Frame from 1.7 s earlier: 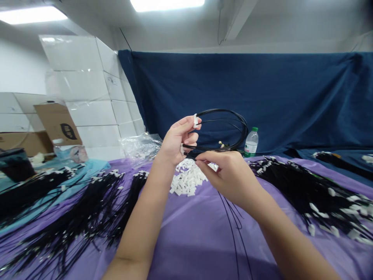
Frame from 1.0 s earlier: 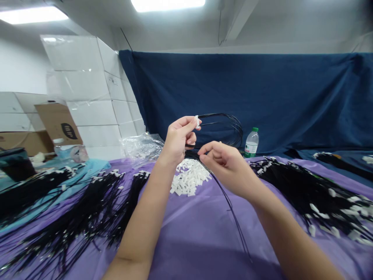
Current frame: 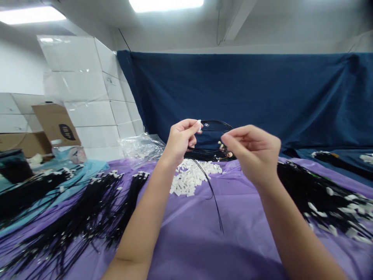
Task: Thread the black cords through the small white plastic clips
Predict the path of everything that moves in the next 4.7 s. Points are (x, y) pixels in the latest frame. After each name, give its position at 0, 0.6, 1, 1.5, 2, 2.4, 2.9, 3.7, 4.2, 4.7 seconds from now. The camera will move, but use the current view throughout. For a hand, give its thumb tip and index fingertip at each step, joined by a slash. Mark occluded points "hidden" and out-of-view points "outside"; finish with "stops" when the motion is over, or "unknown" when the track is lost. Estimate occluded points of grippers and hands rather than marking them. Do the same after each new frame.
black cord bundle with white clips: (216, 121) (217, 122) (217, 123) (217, 126) (217, 127) (217, 128) (218, 129) (215, 117) stops
left hand: (202, 123)/(202, 129) (204, 124)/(204, 128) (205, 125)/(205, 130) (207, 126)/(207, 131) (207, 126)/(208, 130) (208, 127)/(209, 132) (211, 128)/(212, 132) (195, 119)/(196, 123) stops
right hand: (226, 137)/(228, 139) (221, 140)/(218, 143) (221, 139)/(218, 142) (221, 139)/(218, 145) (220, 139)/(217, 146) (220, 141)/(217, 147) (219, 142)/(217, 148) (202, 159)/(201, 164) (201, 158)/(201, 163) (204, 151)/(202, 152)

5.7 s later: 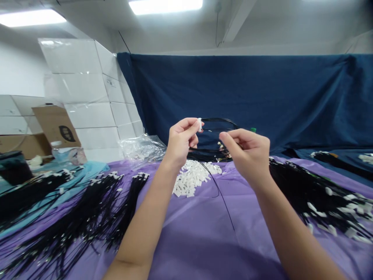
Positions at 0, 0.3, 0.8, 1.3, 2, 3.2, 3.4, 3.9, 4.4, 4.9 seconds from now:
black cord bundle with white clips: (218, 120) (221, 121) (221, 122) (223, 122) (225, 127) (229, 129) (228, 129) (214, 111) (205, 104) (201, 101)
left hand: (202, 121)/(203, 125) (207, 123)/(207, 125) (208, 124)/(208, 126) (208, 125)/(208, 124) (213, 130)/(213, 128) (216, 133)/(218, 130) (216, 133)/(218, 130) (188, 114)/(189, 116) (181, 112)/(184, 117) (180, 113)/(185, 118)
right hand: (222, 135)/(222, 144) (220, 137)/(219, 145) (221, 136)/(218, 145) (224, 135)/(220, 146) (224, 132)/(222, 147) (227, 136)/(222, 151) (226, 136)/(221, 151) (232, 131)/(230, 145) (197, 165)/(197, 170) (197, 162)/(196, 162)

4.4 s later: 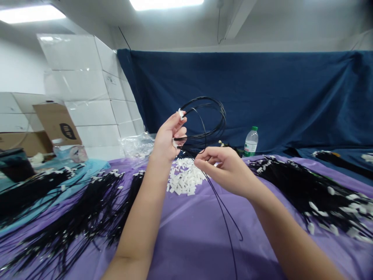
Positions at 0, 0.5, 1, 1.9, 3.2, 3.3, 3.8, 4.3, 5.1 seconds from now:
black cord bundle with white clips: (207, 100) (203, 98) (199, 103) (215, 121) (217, 125) (217, 126) (218, 126) (192, 104) (202, 111)
left hand: (182, 109)/(185, 114) (180, 110)/(186, 115) (177, 116)/(182, 118) (202, 122)/(202, 125) (208, 127)/(208, 130) (209, 127)/(209, 129) (210, 127)/(210, 130) (169, 112)/(172, 116) (185, 115)/(186, 118)
right hand: (198, 163)/(198, 169) (199, 160)/(197, 160) (213, 163)/(207, 162) (216, 143)/(213, 141) (221, 141)/(217, 145) (220, 140)/(217, 145) (218, 139)/(215, 145) (196, 162)/(194, 165) (262, 114)/(250, 113)

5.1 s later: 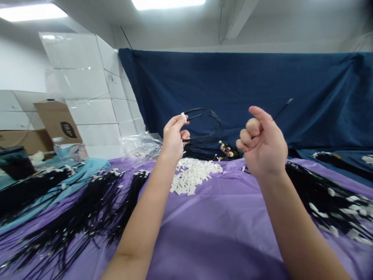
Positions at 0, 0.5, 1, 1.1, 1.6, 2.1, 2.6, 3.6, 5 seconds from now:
black cord bundle with white clips: (204, 110) (221, 122) (221, 122) (221, 122) (224, 119) (225, 121) (227, 122) stops
left hand: (187, 114)/(187, 118) (210, 123)/(209, 127) (209, 122)/(209, 126) (209, 122)/(209, 126) (210, 120)/(209, 122) (213, 122)/(212, 122) (215, 124)/(215, 124) (217, 126)/(217, 125) (209, 126)/(209, 122)
right hand: (265, 114)/(253, 114) (225, 136)/(228, 146) (224, 138)/(223, 145) (225, 138)/(223, 146) (223, 139)/(220, 146) (225, 134)/(222, 144) (226, 134)/(222, 142) (223, 139)/(221, 149) (224, 133)/(223, 141)

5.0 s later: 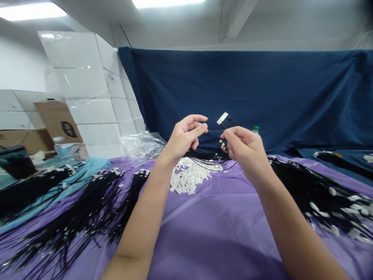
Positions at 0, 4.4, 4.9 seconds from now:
black cord bundle with white clips: (228, 121) (74, 137) (63, 136)
left hand: (209, 125)/(209, 121) (83, 137)/(64, 124) unknown
right hand: (224, 132)/(223, 140) (240, 166)/(241, 161) (241, 166)/(241, 161)

